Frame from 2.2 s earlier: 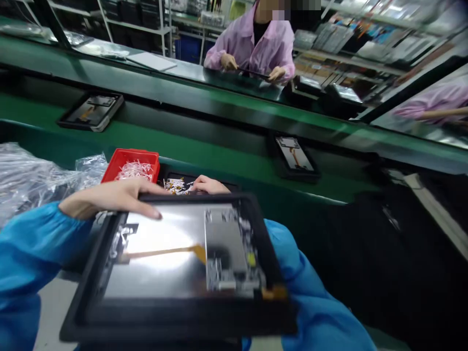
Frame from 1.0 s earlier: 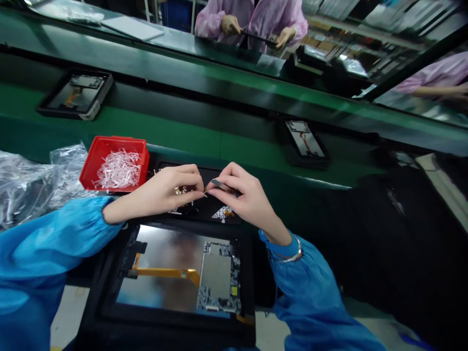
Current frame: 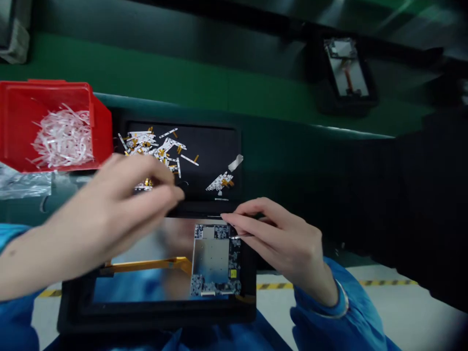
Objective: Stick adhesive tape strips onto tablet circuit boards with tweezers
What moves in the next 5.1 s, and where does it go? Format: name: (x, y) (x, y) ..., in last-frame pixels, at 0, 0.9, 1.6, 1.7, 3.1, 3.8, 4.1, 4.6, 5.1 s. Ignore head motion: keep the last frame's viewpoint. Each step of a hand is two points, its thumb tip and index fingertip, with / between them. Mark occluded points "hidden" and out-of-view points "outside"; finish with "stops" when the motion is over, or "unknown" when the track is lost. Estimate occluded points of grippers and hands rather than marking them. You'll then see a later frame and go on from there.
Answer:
metal tweezers: (245, 235) hidden (276, 193) (276, 194) (290, 202) (280, 307) (285, 316) (284, 325) outside
white adhesive strip with orange tab: (217, 216) (217, 216) hidden hidden (227, 221) (219, 214) stops
left hand: (175, 208)/(189, 205) (208, 225)/(225, 217) (232, 221)/(220, 221) (231, 217)/(223, 220) (194, 241)/(222, 229) (205, 217)/(215, 209) (218, 209)/(217, 204) (204, 209)/(216, 195) (234, 276)/(231, 277)

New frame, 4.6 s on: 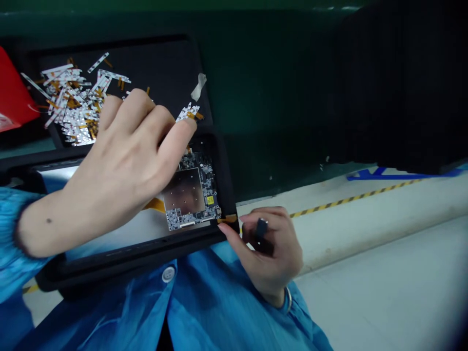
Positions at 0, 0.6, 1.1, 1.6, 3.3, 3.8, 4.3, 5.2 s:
metal tweezers: (260, 232) (234, 260) (223, 258) (221, 255) (249, 207) (272, 191) (292, 163) (205, 111)
open tablet in black tray: (132, 210) (132, 210) (132, 210) (132, 210) (127, 212) hidden hidden outside
left hand: (160, 147)/(173, 129) (208, 205)/(205, 207) (164, 200)/(162, 195) (179, 216)/(193, 217) (179, 226)/(188, 225) unknown
right hand: (223, 222)/(236, 225) (222, 232)/(212, 233) (224, 233)/(215, 233) (218, 236)/(213, 231) (206, 236)/(232, 214) (244, 197)/(254, 190) (273, 160)/(270, 166) (195, 125)/(181, 135)

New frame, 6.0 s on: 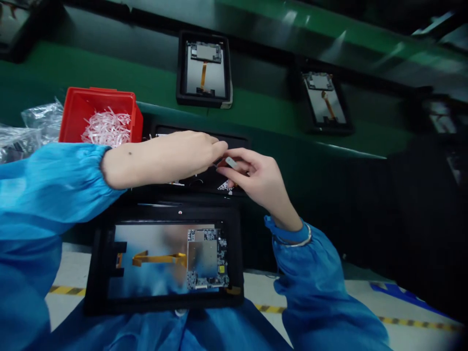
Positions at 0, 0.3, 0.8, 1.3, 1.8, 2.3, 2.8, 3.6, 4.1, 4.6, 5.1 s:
metal tweezers: (233, 164) (258, 160) (257, 196) (241, 222) (228, 233) (292, 232) (246, 201) (250, 199) (251, 199) (251, 200) (287, 287)
white adhesive strip with orange tab: (222, 162) (218, 171) (208, 193) (210, 223) (205, 224) (210, 225) (214, 226) (212, 225) (212, 225) (211, 224) hidden
left hand: (204, 160)/(205, 164) (215, 171)/(208, 163) (194, 189)/(181, 205) unknown
right hand: (218, 171)/(219, 164) (221, 156)/(229, 159) (220, 182)/(211, 188) (225, 220)/(212, 226) (218, 226)/(219, 227) (264, 229)/(244, 235) (223, 212)/(245, 199) (227, 207)/(250, 200) (224, 209)/(249, 202) (225, 209)/(248, 204) (285, 277)/(269, 284)

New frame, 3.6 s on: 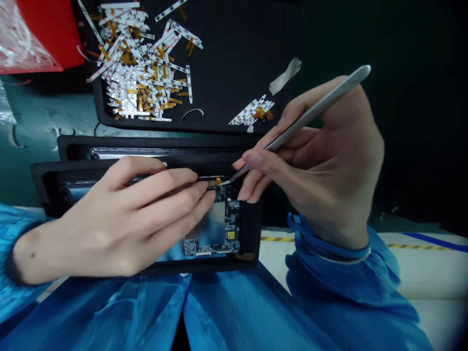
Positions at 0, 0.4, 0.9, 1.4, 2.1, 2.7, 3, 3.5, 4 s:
metal tweezers: (296, 127) (301, 125) (303, 126) (328, 261) (279, 280) (265, 285) (254, 289) (245, 297) (245, 296)
open tablet in black tray: (152, 218) (152, 218) (152, 218) (152, 218) (146, 227) (144, 231) stops
left hand: (169, 207)/(208, 202) (172, 204)/(210, 199) (186, 216)/(207, 200) (175, 201)/(213, 193) (188, 218)/(220, 198) (229, 239)/(219, 241) (218, 241)/(211, 239) (206, 241)/(209, 243) (205, 241)/(208, 244)
right hand: (240, 149)/(293, 130) (234, 153)/(290, 133) (236, 153)/(288, 138) (325, 248)/(296, 255) (256, 254)/(257, 255) (232, 258)/(237, 261) (236, 259)/(231, 265) (231, 264)/(226, 262) (230, 264)/(226, 259)

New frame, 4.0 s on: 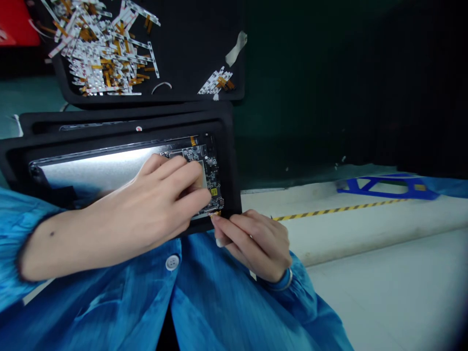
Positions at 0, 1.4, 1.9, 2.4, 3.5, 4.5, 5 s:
metal tweezers: (234, 244) (274, 189) outside outside (158, 45) outside outside
open tablet in black tray: (128, 185) (128, 185) (145, 134) (162, 84) hidden hidden hidden
open tablet in white-edged black tray: hidden hidden outside outside hidden (134, 189) (134, 189)
white adhesive strip with orange tab: hidden hidden hidden hidden hidden outside (146, 44)
left hand: (190, 200)/(195, 207) (160, 194)/(180, 191) unknown
right hand: (218, 222)/(214, 218) (230, 212)/(248, 191) outside outside (151, 77)/(147, 56) unknown

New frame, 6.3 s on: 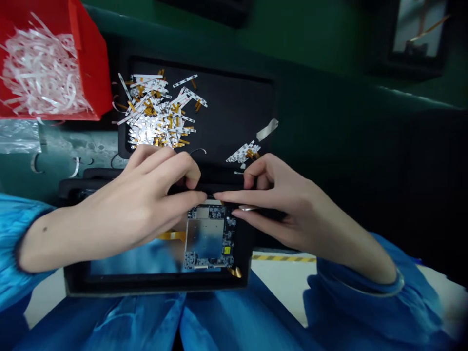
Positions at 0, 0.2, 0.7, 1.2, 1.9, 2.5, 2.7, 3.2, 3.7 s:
metal tweezers: (247, 208) (381, 202) (274, 172) (279, 172) (286, 177) (276, 326) (265, 332) (253, 308) (238, 304)
open tablet in white-edged black tray: (159, 239) (159, 239) (159, 239) (159, 239) (159, 239) (159, 239) (159, 239) (155, 233) (153, 224)
left hand: (190, 205)/(200, 199) (200, 207)/(222, 196) (192, 202)/(220, 195) (185, 219)/(208, 215) (185, 233)/(211, 221) (186, 224)/(215, 216) (196, 223)/(223, 216) (212, 195)/(213, 177) (202, 183)/(216, 163)
right hand: (241, 208)/(219, 201) (319, 196)/(287, 192) (243, 188)/(272, 173) (243, 183)/(275, 174) (243, 183)/(277, 183) (259, 311)/(237, 293) (249, 306)/(237, 279) (234, 275)/(232, 277) (229, 274)/(222, 282)

